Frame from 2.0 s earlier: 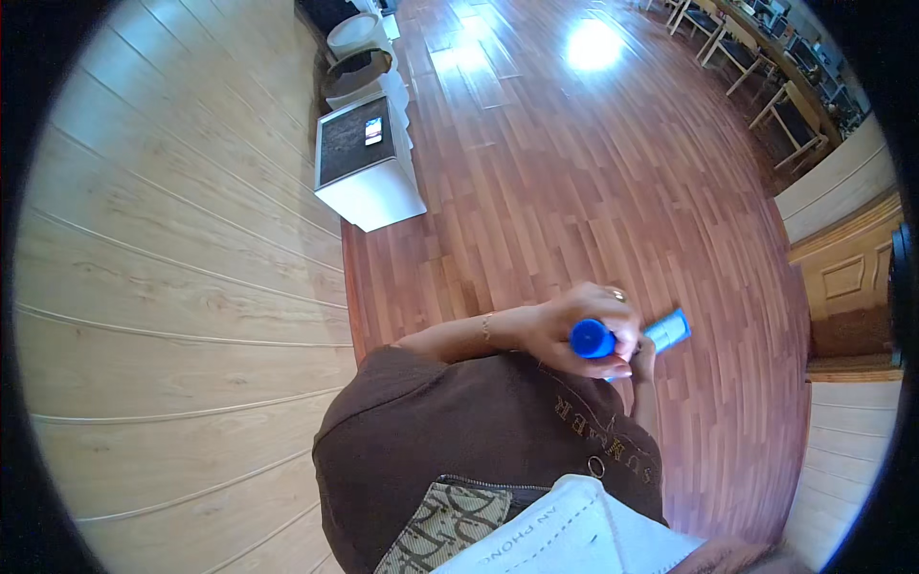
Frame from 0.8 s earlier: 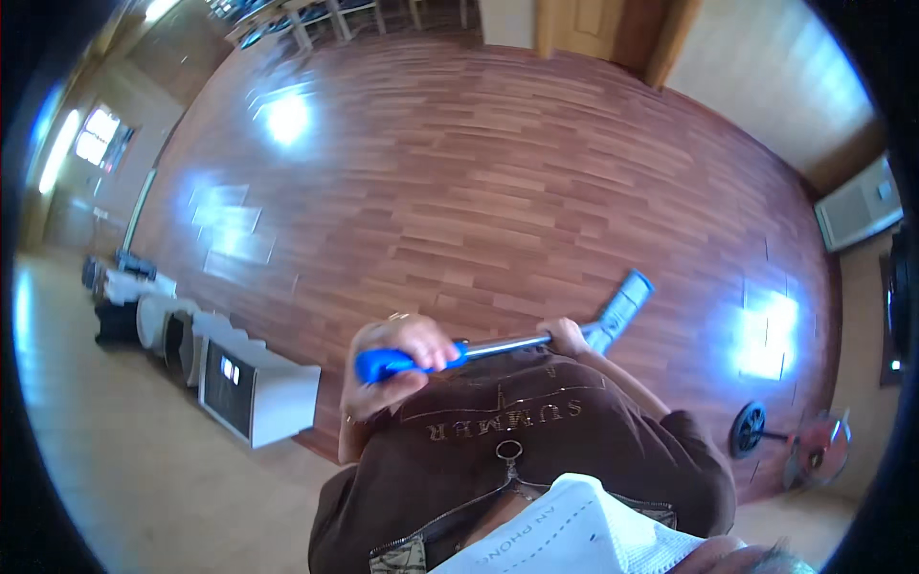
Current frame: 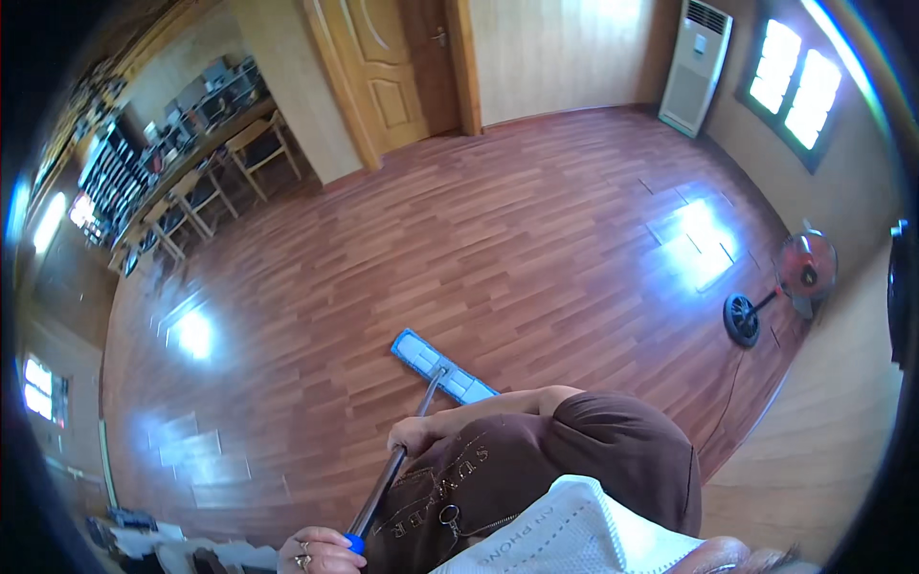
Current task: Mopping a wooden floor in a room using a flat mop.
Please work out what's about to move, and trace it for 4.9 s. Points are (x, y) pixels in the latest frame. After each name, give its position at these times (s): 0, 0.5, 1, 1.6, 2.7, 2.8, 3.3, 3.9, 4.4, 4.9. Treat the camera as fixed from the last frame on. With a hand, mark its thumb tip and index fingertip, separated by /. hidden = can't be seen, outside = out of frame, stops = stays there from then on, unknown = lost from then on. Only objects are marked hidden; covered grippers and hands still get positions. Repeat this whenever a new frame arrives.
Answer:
blue flat mop with metal pole: (424, 408) (513, 329) (579, 380) (598, 368) (423, 358) (409, 373) (395, 408) (515, 355) (600, 351) (623, 324)
left hand: outside/(351, 569) (424, 441)/(419, 427) (513, 401)/(513, 393) (543, 372)/(542, 364) (452, 475)/(424, 461) (452, 505)/(425, 487) (391, 549)/(361, 519) (438, 463)/(432, 425) (537, 379)/(555, 363) (598, 347)/(599, 335)
right hand: (409, 459)/(404, 455) (481, 355)/(487, 350) (575, 386)/(578, 383) (588, 381)/(591, 380) (413, 396)/(413, 386) (407, 411)/(405, 402) (405, 413)/(404, 410) (505, 371)/(507, 366) (586, 369)/(589, 360) (612, 331)/(611, 320)

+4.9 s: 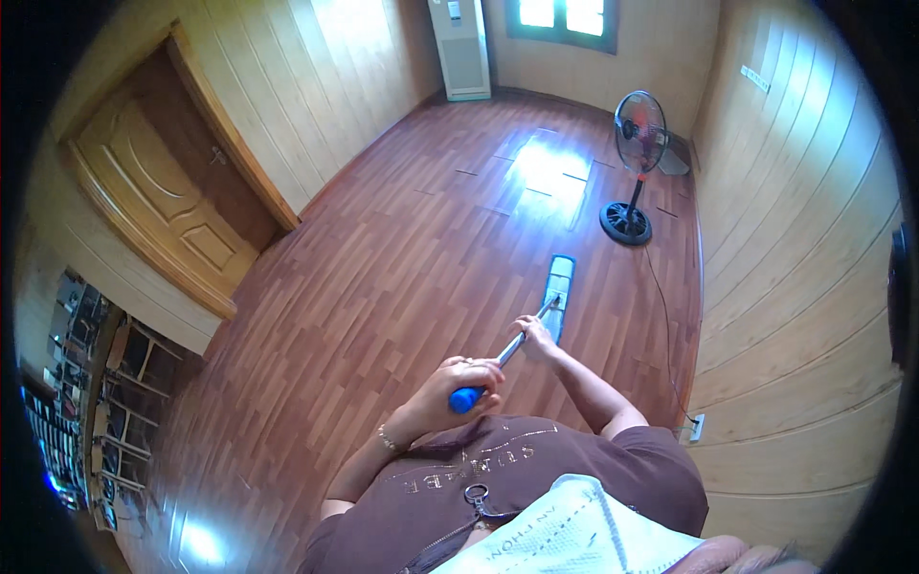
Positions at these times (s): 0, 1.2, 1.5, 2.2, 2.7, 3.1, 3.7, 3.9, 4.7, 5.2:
blue flat mop with metal pole: (518, 342) (489, 383) (476, 377) (388, 444) (364, 521) (378, 530) (403, 446) (447, 425) (508, 390) (389, 396)
left hand: (500, 404)/(493, 393) (512, 398)/(498, 379) (501, 374)/(496, 371) (409, 428)/(402, 438) (377, 509)/(373, 519) (395, 524)/(394, 535) (429, 435)/(423, 443) (470, 422)/(466, 420) (526, 388)/(530, 381) (410, 392)/(404, 389)
right hand: (518, 340)/(510, 332) (529, 439)/(539, 404) (568, 446)/(578, 413) (470, 443)/(459, 438) (422, 507)/(401, 506) (400, 491)/(389, 495) (482, 432)/(475, 413) (574, 449)/(565, 420) (611, 481)/(618, 445) (453, 443)/(447, 432)

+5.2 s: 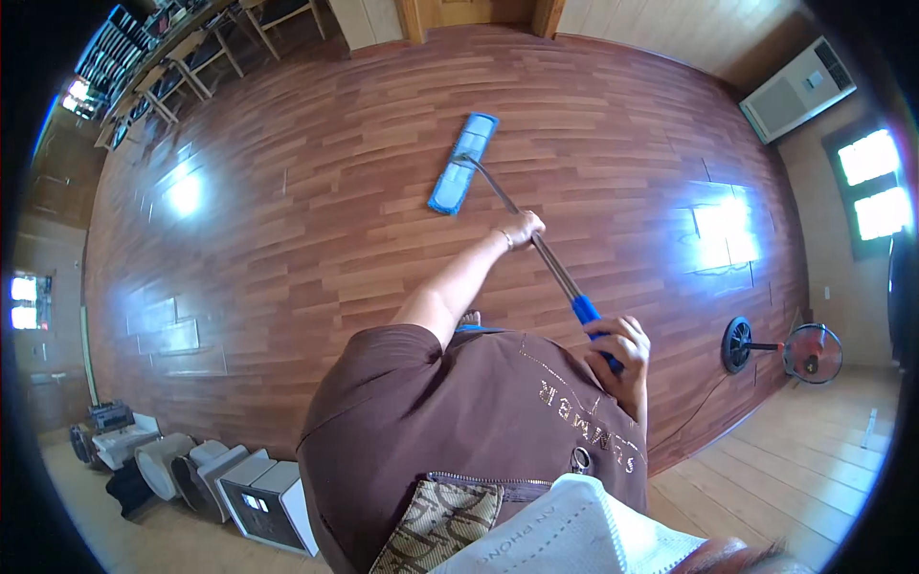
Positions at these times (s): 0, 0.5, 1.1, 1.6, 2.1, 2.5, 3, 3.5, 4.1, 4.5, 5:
blue flat mop with metal pole: (538, 241) (407, 251) (433, 287) (566, 302) (645, 380) (663, 409) (662, 307) (610, 218) (511, 190) (487, 202) (474, 290)
left hand: (531, 243)/(530, 237) (420, 239)/(404, 242) (436, 279)/(423, 283) (555, 294)/(540, 288) (614, 374)/(615, 367) (630, 400)/(634, 399) (639, 311)/(643, 307) (595, 227)/(594, 220) (531, 215)/(520, 216) (480, 252)/(453, 231) (520, 354)/(497, 359)
right hand: (583, 356)/(595, 347) (486, 329)/(486, 318) (546, 338)/(537, 332) (660, 422)/(664, 416) (624, 538)/(652, 524) (643, 560)/(669, 541) (680, 416)/(692, 402) (642, 304)/(656, 287) (561, 256)/(553, 239) (506, 269)/(500, 254) (463, 296)/(459, 283)

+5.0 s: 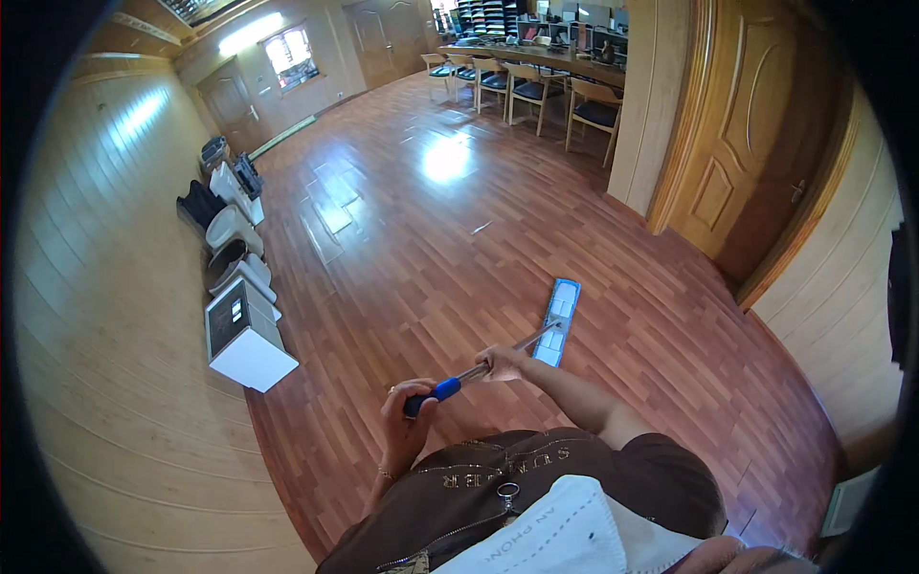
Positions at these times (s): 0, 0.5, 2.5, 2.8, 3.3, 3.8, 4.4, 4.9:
blue flat mop with metal pole: (478, 372) (503, 377) (635, 468) (602, 423) (478, 383) (452, 390) (555, 483) (566, 555)
left hand: (439, 405)/(427, 390) (446, 400)/(438, 398) (588, 405)/(606, 404) (514, 406)/(531, 393) (348, 409)/(362, 389) (295, 373)/(314, 365) (454, 439)/(465, 434) (514, 511)/(526, 513)
right hand: (477, 383)/(485, 375) (508, 383)/(508, 378) (605, 471)/(611, 463) (573, 422)/(580, 426) (471, 392)/(480, 389) (454, 403)/(458, 401) (546, 476)/(549, 473) (561, 541)/(565, 544)

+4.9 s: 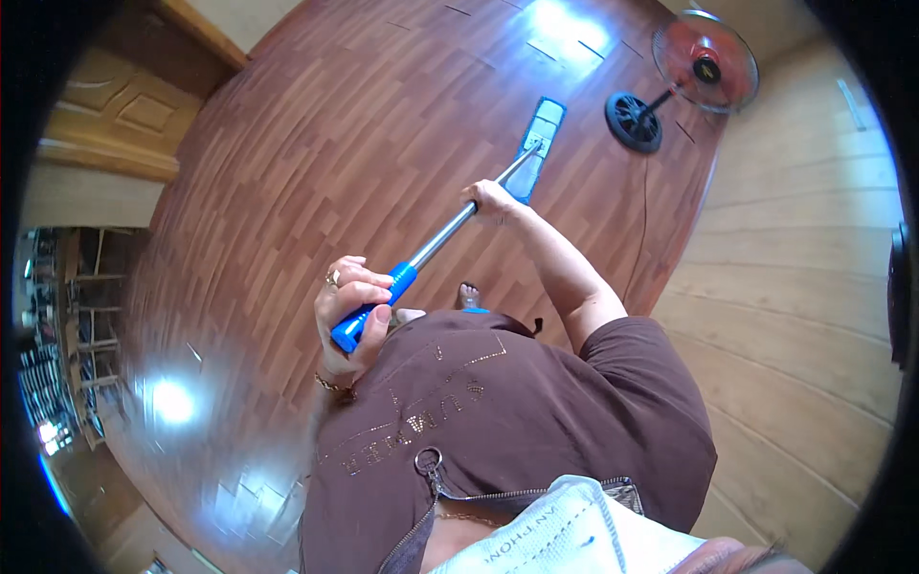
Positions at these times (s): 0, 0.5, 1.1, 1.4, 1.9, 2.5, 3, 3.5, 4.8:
blue flat mop with metal pole: (470, 211) (539, 235) (515, 282) (496, 270) (440, 267) (420, 425) (466, 530) (476, 521) (491, 280)
left hand: (387, 309)/(385, 295) (435, 293)/(443, 278) (371, 318)/(382, 295) (382, 395)/(371, 357) (451, 481)/(420, 450) outside outside outside (512, 423)/(501, 429)
right hand: (470, 212)/(473, 208) (525, 234)/(529, 233) (493, 271)/(503, 282) (475, 265)/(480, 265) (436, 271)/(437, 262) (427, 383)/(423, 376) (468, 480)/(459, 480) (482, 477)/(476, 478) (484, 254)/(487, 250)

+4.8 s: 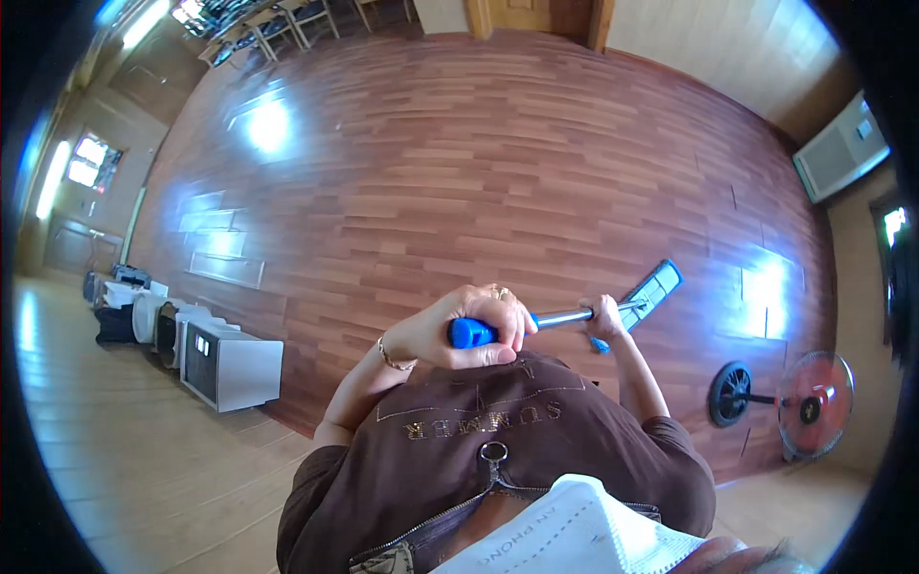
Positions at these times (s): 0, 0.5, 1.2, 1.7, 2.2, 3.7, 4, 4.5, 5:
blue flat mop with metal pole: (583, 314) (487, 288) (407, 323) (454, 319) (433, 347) (390, 425) (389, 385) (460, 343) (560, 372)
left hand: (512, 363)/(501, 356) (482, 381)/(466, 385) (507, 339)/(487, 327) (482, 294)/(467, 301) (453, 321)/(447, 329) (407, 391)/(403, 402) (411, 356)/(403, 366) (489, 329)/(476, 328) (576, 362)/(576, 358)
right hand: (580, 317)/(584, 317) (485, 285)/(490, 278) (481, 305)/(451, 285) (574, 442)/(573, 399) (583, 420)/(570, 378) (471, 450)/(464, 432) (471, 439)/(470, 425) (544, 539)/(535, 496) (553, 545)/(562, 537)

